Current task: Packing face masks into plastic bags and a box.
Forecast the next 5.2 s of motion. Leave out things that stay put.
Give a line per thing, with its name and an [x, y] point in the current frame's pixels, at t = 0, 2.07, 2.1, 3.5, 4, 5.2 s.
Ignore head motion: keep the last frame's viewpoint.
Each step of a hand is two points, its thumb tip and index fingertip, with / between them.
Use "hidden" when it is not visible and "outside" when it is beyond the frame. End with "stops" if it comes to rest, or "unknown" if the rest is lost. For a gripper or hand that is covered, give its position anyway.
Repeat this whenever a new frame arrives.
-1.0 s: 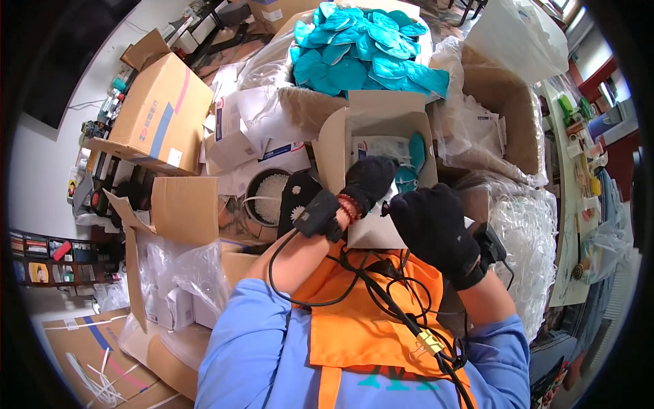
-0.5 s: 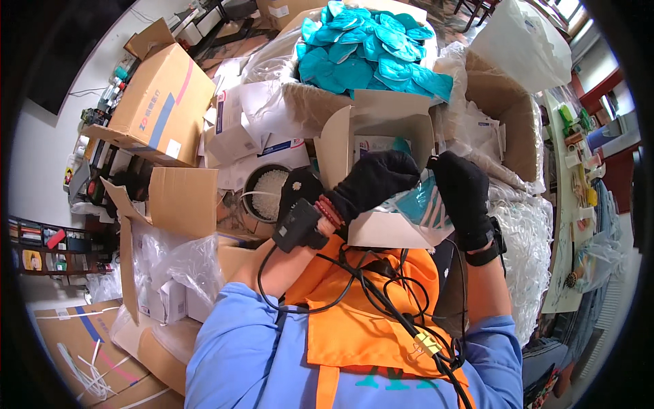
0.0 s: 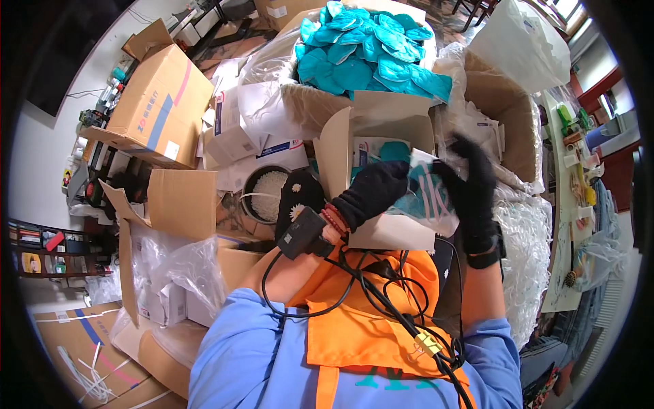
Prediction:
plastic face mask packets: [425, 192] hidden hidden [418, 159] [427, 179] [405, 208]
teal face mask with white straps: hidden hidden hidden [420, 161] [433, 193] hidden
left hand: [411, 185]/[409, 177] [374, 150]/[373, 144] [375, 149]/[373, 142] [380, 167]/[393, 156] [382, 185]/[401, 164] [405, 180]/[407, 176]
right hand: [442, 164]/[456, 140] [396, 215]/[405, 224] [396, 215]/[405, 224] [458, 172]/[458, 168] [437, 172]/[440, 158] [412, 222]/[414, 221]

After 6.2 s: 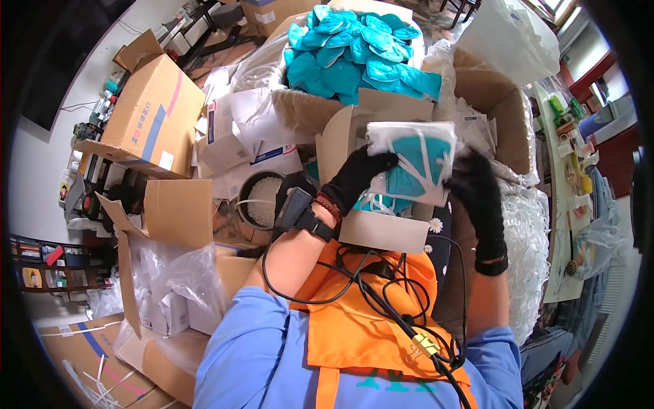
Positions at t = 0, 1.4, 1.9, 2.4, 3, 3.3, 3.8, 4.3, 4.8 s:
plastic face mask packets: [412, 162] [417, 157] [440, 143] [476, 136] [519, 143] [511, 116] hidden hidden hidden
teal face mask with white straps: [418, 166] [394, 164] [411, 152] [390, 147] [376, 189] [374, 194] [374, 194] [374, 194] hidden
left hand: [394, 159]/[395, 151] [353, 145]/[351, 125] [367, 158]/[371, 133] [375, 158]/[372, 145] [362, 176]/[363, 171] [366, 137]/[367, 129] [369, 147]/[368, 142] [361, 155]/[358, 149] [364, 146]/[372, 141]
right hand: [447, 181]/[463, 150] [454, 182]/[456, 188] [480, 179]/[475, 170] [506, 168]/[498, 167] [512, 187]/[521, 173] [511, 155]/[516, 149] [458, 157]/[450, 153] [425, 186]/[424, 180] [449, 189]/[444, 187]

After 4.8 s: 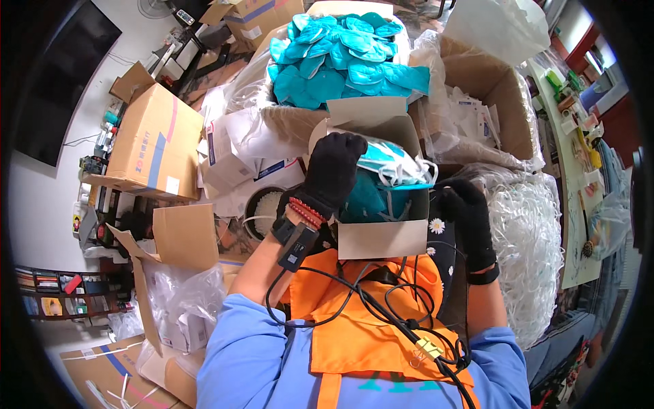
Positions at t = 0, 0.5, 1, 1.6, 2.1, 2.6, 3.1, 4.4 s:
plastic face mask packets: [388, 161] [391, 166] [394, 221] [390, 257] [391, 244] [389, 256] [386, 242] [404, 236]
left hand: [353, 156]/[361, 150] [358, 198]/[362, 192] [371, 188]/[368, 169] [392, 210]/[390, 209] [371, 231]/[387, 208] [383, 224]/[392, 216] [396, 198]/[396, 194] [409, 197]/[417, 180]
right hand: [445, 191]/[440, 189] [424, 157]/[424, 128] [400, 214]/[401, 186] [393, 228]/[394, 227] [409, 228]/[408, 223] [400, 235]/[399, 228] [399, 248]/[401, 244] [416, 207]/[418, 203]

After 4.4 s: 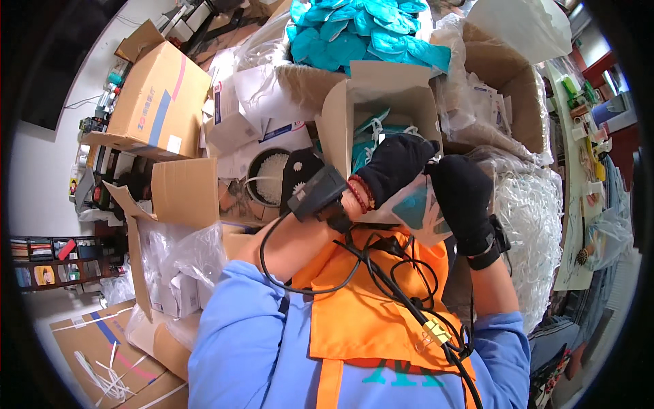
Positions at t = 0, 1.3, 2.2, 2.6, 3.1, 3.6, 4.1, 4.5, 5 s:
plastic face mask packets: [418, 204] [394, 191] [408, 194] [416, 192] [431, 156] [417, 132] [398, 145] [422, 147] [454, 127]
left hand: [424, 166]/[434, 150] [401, 147]/[399, 142] [410, 152]/[405, 150] [396, 128]/[389, 114] [424, 160]/[417, 142] [383, 113]/[398, 120] [352, 110]/[359, 105] [361, 107]/[365, 97] [391, 144]/[384, 111]
right hand: [434, 175]/[436, 171] [413, 192]/[422, 193] [417, 193]/[428, 197] [433, 173]/[446, 178] [461, 139]/[481, 106] [443, 163]/[441, 159] [449, 160]/[446, 160] [460, 167]/[455, 164] [492, 152]/[488, 143]

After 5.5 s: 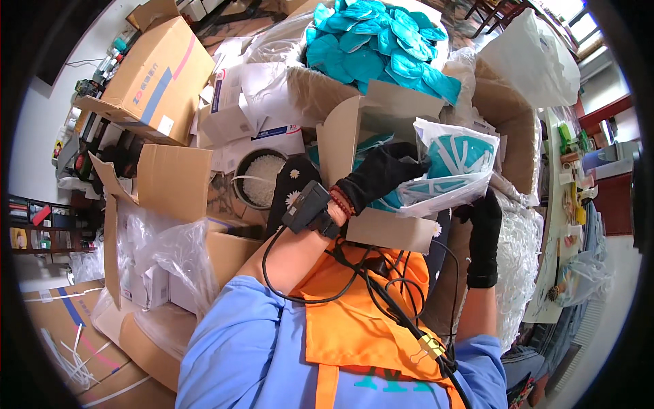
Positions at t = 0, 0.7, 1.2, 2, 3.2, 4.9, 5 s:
plastic face mask packets: [452, 167] [436, 173] [470, 172] [451, 174] [479, 173] [547, 164] [544, 149]
teal face mask with white straps: [460, 156] [444, 162] [460, 179] [447, 175] [443, 163] [410, 140] [409, 143]
left hand: [420, 173]/[423, 165] [420, 166]/[420, 156] [413, 152]/[408, 135] [431, 175]/[424, 162] [411, 170]/[421, 135] [403, 119]/[395, 100] [398, 121]/[390, 99]
right hand: [478, 198]/[473, 187] [473, 196]/[465, 190] [497, 197]/[492, 190] [473, 199]/[473, 187] [489, 204]/[490, 197] [538, 200]/[534, 196] [536, 181]/[533, 179]

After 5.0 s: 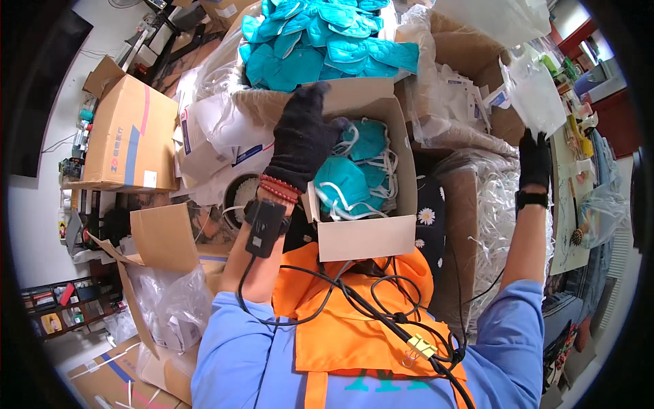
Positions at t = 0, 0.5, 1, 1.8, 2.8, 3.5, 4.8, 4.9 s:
small open cardboard box: [360, 170] [360, 170] [358, 168] [371, 163] [376, 176] [367, 181] stops
plastic face mask packets: hidden hidden hidden [393, 188] [388, 186] [370, 189] [384, 216] [383, 220]
left hand: [344, 120]/[330, 99] [364, 203]/[373, 171] [357, 147]/[357, 141] [377, 191]/[384, 172] [358, 184]/[362, 168] [339, 187]/[341, 182] [395, 170]/[403, 154] [395, 176]/[403, 164]
right hand: [531, 133]/[527, 130] [404, 222]/[405, 196] [379, 254]/[380, 246] [384, 238]/[384, 231] [393, 226]/[394, 215] [374, 203]/[378, 192] [402, 198]/[400, 195] [400, 210]/[399, 207]

